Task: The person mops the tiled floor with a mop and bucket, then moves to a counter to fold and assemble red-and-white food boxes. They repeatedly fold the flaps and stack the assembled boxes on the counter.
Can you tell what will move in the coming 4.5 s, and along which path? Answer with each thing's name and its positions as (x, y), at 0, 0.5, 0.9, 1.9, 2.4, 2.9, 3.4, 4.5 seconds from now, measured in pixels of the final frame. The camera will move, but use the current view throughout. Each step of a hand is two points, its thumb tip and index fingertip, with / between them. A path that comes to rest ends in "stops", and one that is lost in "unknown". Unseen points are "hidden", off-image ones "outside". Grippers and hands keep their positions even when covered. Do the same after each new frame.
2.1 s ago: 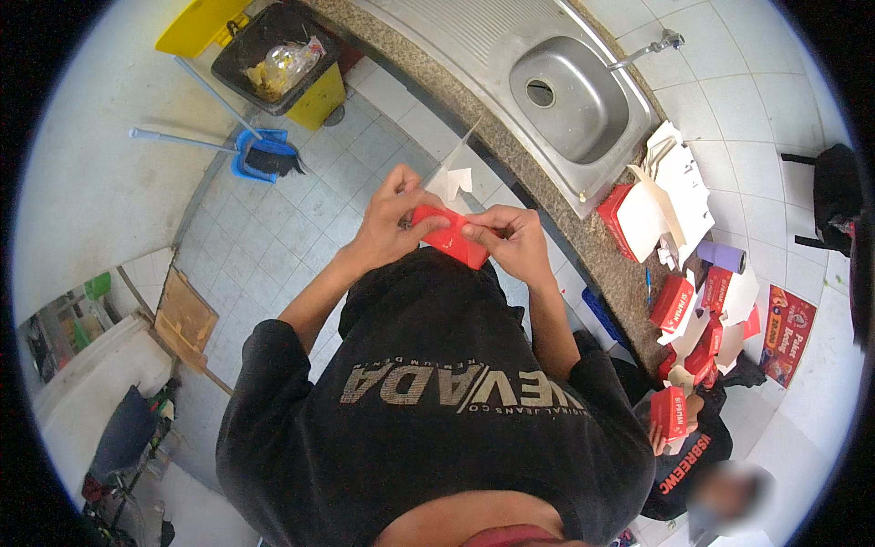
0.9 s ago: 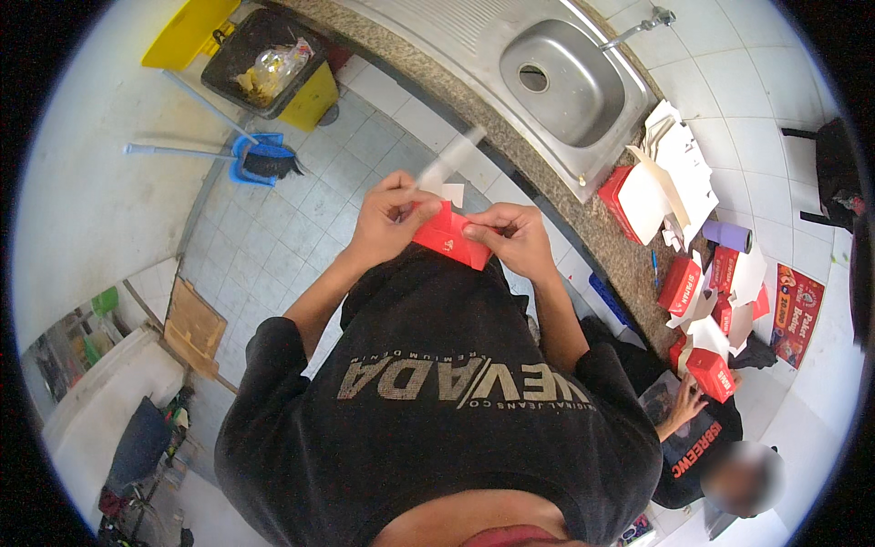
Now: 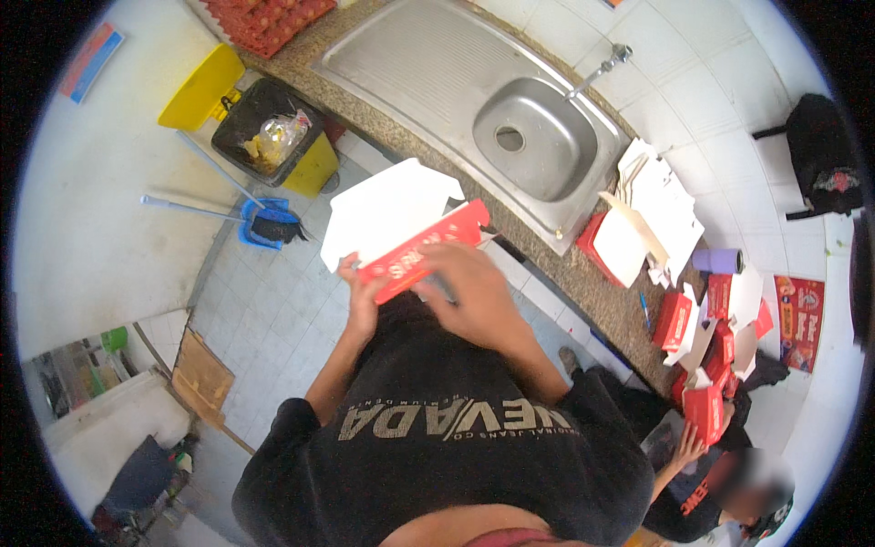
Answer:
red-and-white food box: (407, 235) (513, 233) (509, 235) (502, 269) (484, 295) (502, 288) (493, 289) (509, 295)
left hand: (387, 276)/(364, 251) (436, 258)/(468, 240) (434, 245)/(478, 227) (492, 315)/(502, 275) (474, 305)/(484, 296) (486, 296)/(499, 282) (477, 287)/(473, 252) (500, 307)/(489, 297)
right hand: (430, 281)/(432, 259) (563, 240)/(552, 220) (572, 244)/(565, 231) (533, 258)/(527, 268) (525, 316)/(528, 317) (523, 299)/(521, 285) (519, 292)/(515, 285) (525, 307)/(536, 300)

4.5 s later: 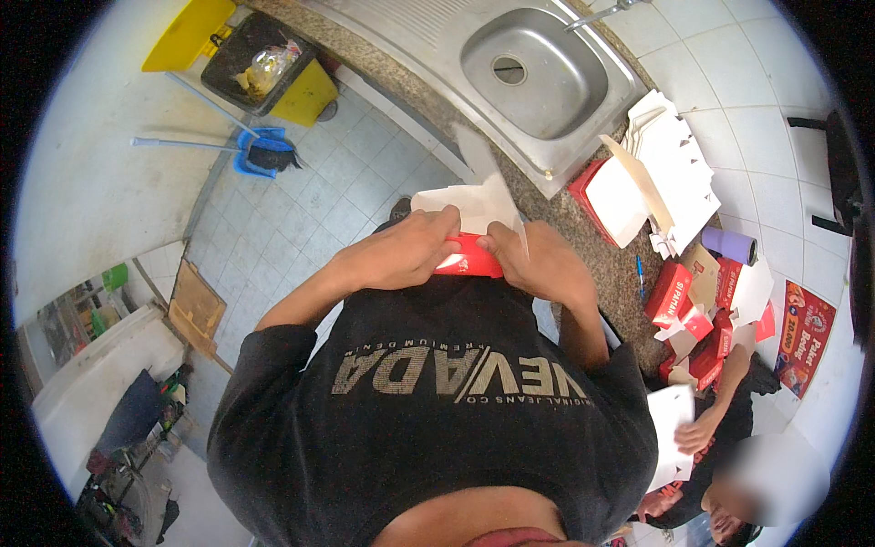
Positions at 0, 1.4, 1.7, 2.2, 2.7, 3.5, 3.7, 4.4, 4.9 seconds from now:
red-and-white food box: (468, 232) (584, 239) (612, 205) (614, 189) (614, 189) (608, 183) (607, 187) (601, 185) (600, 189)
left hand: (454, 245)/(444, 232) (569, 188)/(561, 172) (605, 169)/(596, 153) (607, 157)/(605, 154) (611, 168)/(613, 154) (605, 146)/(590, 146) (600, 152)/(586, 151) (596, 146)/(577, 135) (594, 149)/(576, 139)
right hand: (485, 248)/(502, 242) (619, 263)/(617, 245) (647, 229)/(640, 218) (646, 214)/(647, 203) (635, 209)/(640, 196) (643, 197)/(639, 204) (637, 206)/(633, 216) (620, 206)/(622, 207) (622, 207)/(620, 212)

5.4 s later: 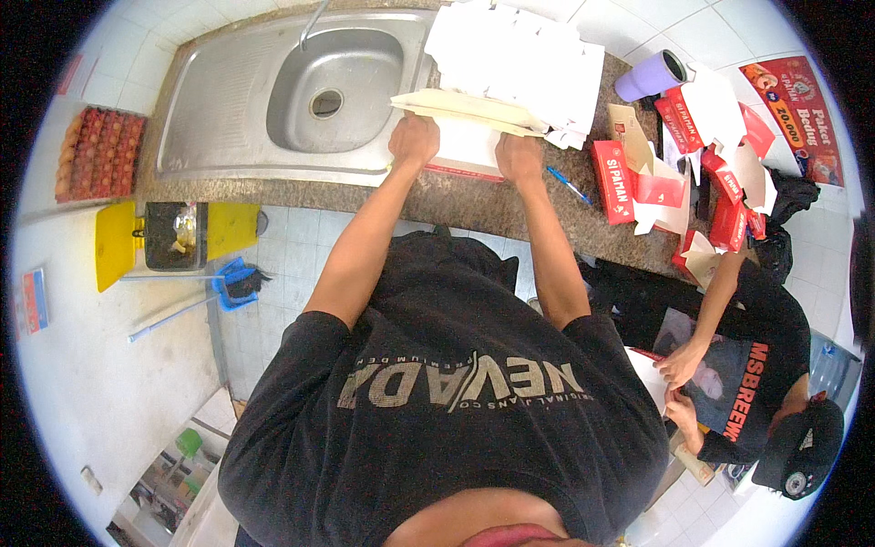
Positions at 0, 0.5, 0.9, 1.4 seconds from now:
red-and-white food box: (466, 139) (467, 149) (447, 163) (499, 140)
stack of assembled red-and-white food boxes: (463, 164) (467, 160) (449, 173) (498, 152)
flat red-and-white box blank: hidden (526, 121) (518, 114) outside
left hand: (427, 119)/(417, 126) (418, 139)/(408, 131) (401, 163)/(394, 158) (464, 151)/(446, 137)
right hand: (501, 140)/(504, 142) (555, 131)/(560, 127) (532, 115)/(540, 112) (574, 12)/(568, 4)

